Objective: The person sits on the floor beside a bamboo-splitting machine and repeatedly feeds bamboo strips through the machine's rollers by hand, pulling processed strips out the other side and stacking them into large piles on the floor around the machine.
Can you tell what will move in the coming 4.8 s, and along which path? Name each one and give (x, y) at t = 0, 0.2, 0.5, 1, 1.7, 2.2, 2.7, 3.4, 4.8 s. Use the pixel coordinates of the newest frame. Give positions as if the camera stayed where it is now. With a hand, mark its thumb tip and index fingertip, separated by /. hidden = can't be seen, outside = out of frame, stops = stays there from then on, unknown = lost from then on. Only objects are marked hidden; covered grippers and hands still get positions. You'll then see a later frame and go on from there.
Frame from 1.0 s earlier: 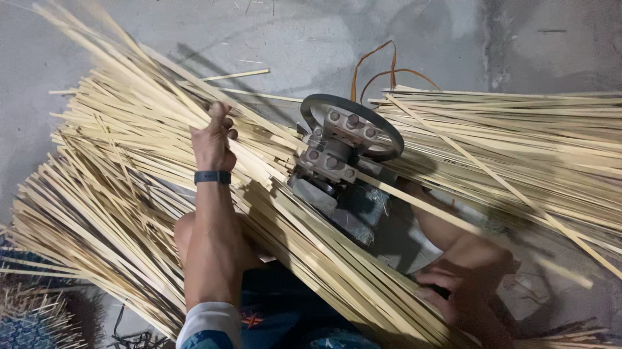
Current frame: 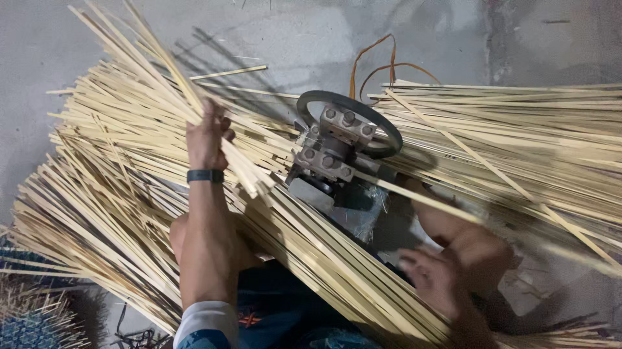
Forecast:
bundle of bamboo strips: (185, 102) (206, 99) (227, 99) (182, 99) (226, 100) (213, 96) (216, 108) (231, 98) (225, 97)
thin bamboo strip: (466, 216) (470, 224) (481, 266) hidden hidden hidden hidden hidden hidden
thin bamboo strip: hidden (209, 90) (241, 107) (487, 240) (432, 275) (423, 271) hidden hidden hidden
thin bamboo strip: hidden hidden hidden hidden (234, 103) (464, 249) hidden hidden hidden
thin bamboo strip: hidden hidden hidden hidden hidden (182, 93) (488, 235) (507, 262) hidden
left hand: (207, 99)/(209, 107) (239, 106)/(233, 105) (251, 104)/(251, 105) (192, 95)/(203, 103) (255, 105)/(254, 105) (229, 100)/(237, 106) (242, 112)/(239, 112) (258, 106)/(255, 105) (246, 104)/(245, 106)
right hand: (406, 263)/(404, 253) (397, 274)/(396, 272) (502, 274)/(505, 271) (445, 238)/(444, 221) (441, 286)/(444, 277) (475, 273)/(479, 276) (447, 244)/(452, 230) (531, 277)/(529, 271) (538, 269)/(534, 264)

